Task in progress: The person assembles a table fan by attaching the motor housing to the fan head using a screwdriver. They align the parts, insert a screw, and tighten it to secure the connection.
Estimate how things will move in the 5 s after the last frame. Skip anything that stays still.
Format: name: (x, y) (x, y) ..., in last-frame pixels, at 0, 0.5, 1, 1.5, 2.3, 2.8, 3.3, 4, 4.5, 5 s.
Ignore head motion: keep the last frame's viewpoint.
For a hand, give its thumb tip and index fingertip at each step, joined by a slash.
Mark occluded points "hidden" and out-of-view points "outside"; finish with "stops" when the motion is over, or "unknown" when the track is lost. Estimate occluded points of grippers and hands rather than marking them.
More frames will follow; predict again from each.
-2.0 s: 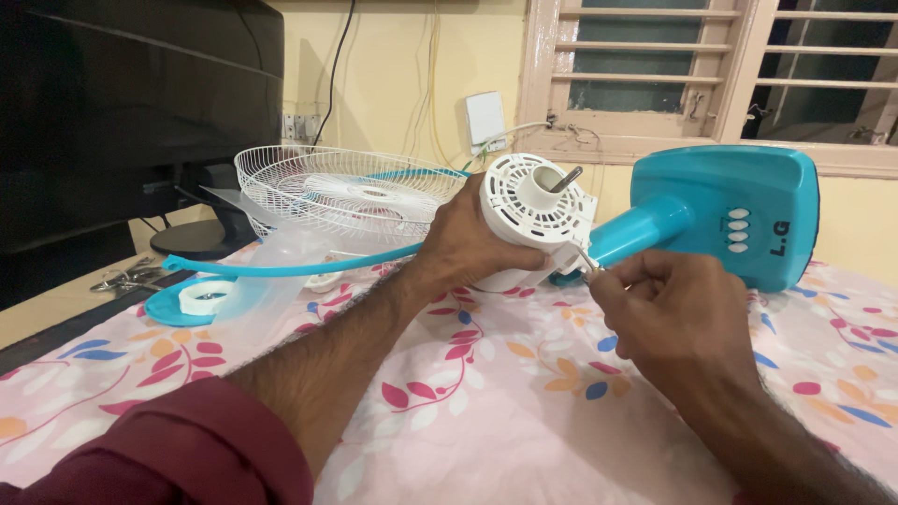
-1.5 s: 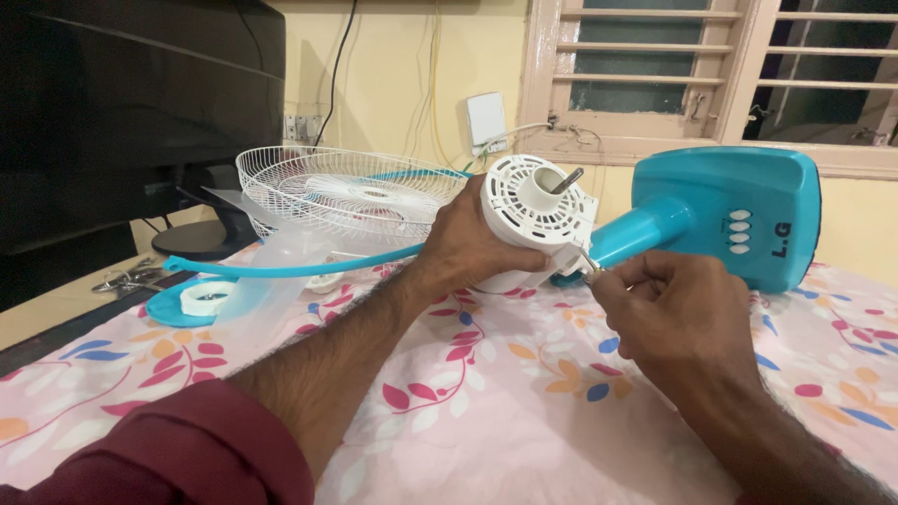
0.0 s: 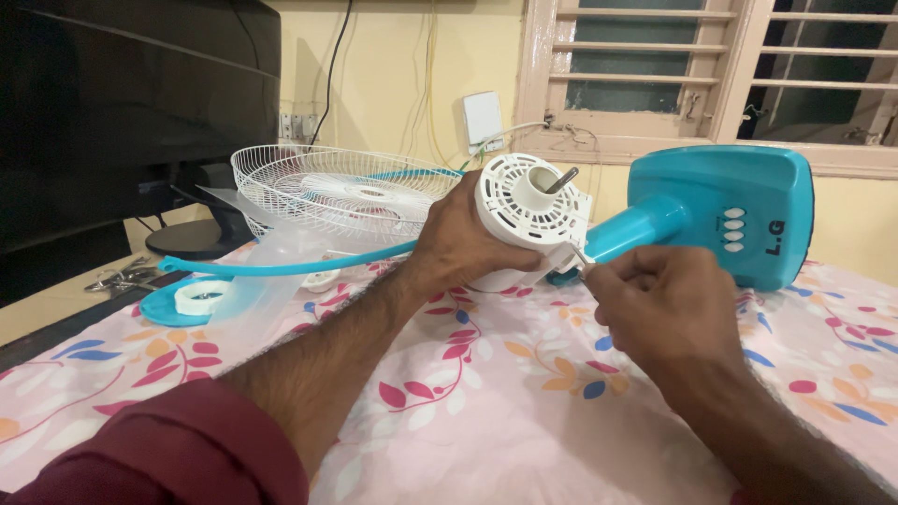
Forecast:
yellow-handled screwdriver: (585, 261) (594, 263) (603, 264) (612, 266) (590, 248) (589, 247) (588, 244) (586, 241) (589, 243) (618, 255)
right hand: (593, 277)/(602, 298) (594, 261)/(608, 283) (593, 266)/(608, 276) (593, 279)/(616, 277) (598, 256)/(614, 271) (601, 257)/(614, 271) (594, 262)/(611, 272) (600, 253)/(609, 245) (601, 255)/(610, 245) (592, 249)/(605, 245)

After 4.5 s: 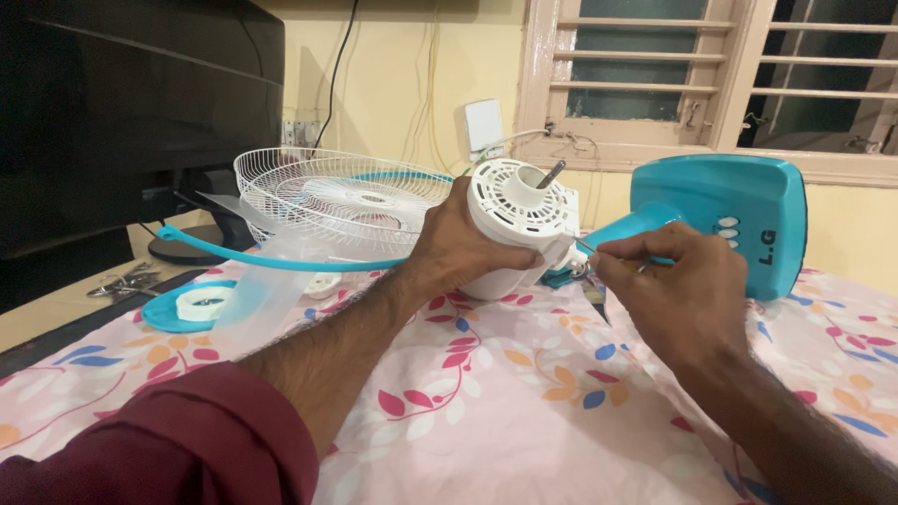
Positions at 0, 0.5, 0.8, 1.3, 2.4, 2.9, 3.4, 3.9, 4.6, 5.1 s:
white fan motor housing: (521, 217) (519, 217) (522, 215) (526, 219) (530, 224) (540, 221) (543, 220) (540, 219) (543, 216) (532, 209)
yellow-handled screwdriver: (589, 251) (618, 264) (621, 252) hidden (635, 257) (534, 321) (535, 320) (530, 322) (522, 320) (535, 310)
left hand: (537, 264)/(491, 181) (535, 262)/(490, 180) (537, 263)/(495, 182) (542, 269)/(504, 189) (550, 282)/(514, 180) (540, 254)/(501, 180) (562, 259)/(501, 185) (547, 256)/(483, 174) (521, 234)/(491, 178) (534, 246)/(484, 195)
right hand: (601, 264)/(610, 254) (592, 258)/(605, 253) (599, 249)/(602, 248) (603, 241)/(611, 243) (588, 215)/(581, 229) (518, 279)/(531, 298) (518, 280)/(536, 299) (503, 279)/(532, 307) (506, 283)/(519, 292) (516, 269)/(531, 292)

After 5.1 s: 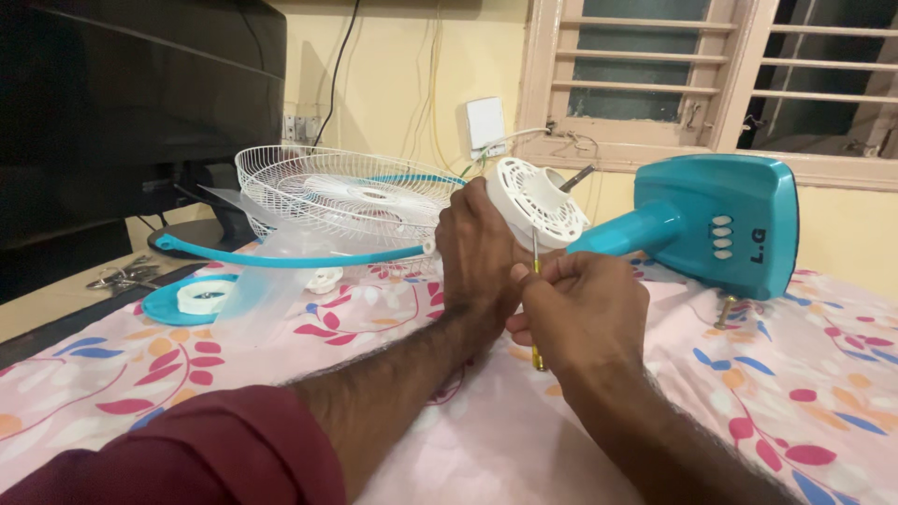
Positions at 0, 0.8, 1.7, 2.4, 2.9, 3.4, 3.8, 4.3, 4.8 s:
white fan motor housing: (535, 206) (528, 212) (549, 232) (526, 270) stops
yellow-handled screwdriver: (536, 306) hidden (668, 195) (546, 214) (539, 227) (537, 216) (543, 196) (556, 146) (543, 146)
left hand: (536, 242)/(486, 191) (555, 256)/(494, 189) (555, 281)/(513, 193) (522, 318)/(514, 211) stops
right hand: (517, 265)/(533, 288) (554, 239)/(578, 256) (607, 220)/(645, 215) (574, 224)/(578, 224) (556, 236)/(564, 241) (557, 224)/(563, 220) (560, 186)/(549, 181) (548, 129)/(540, 156) (530, 135)/(528, 160)

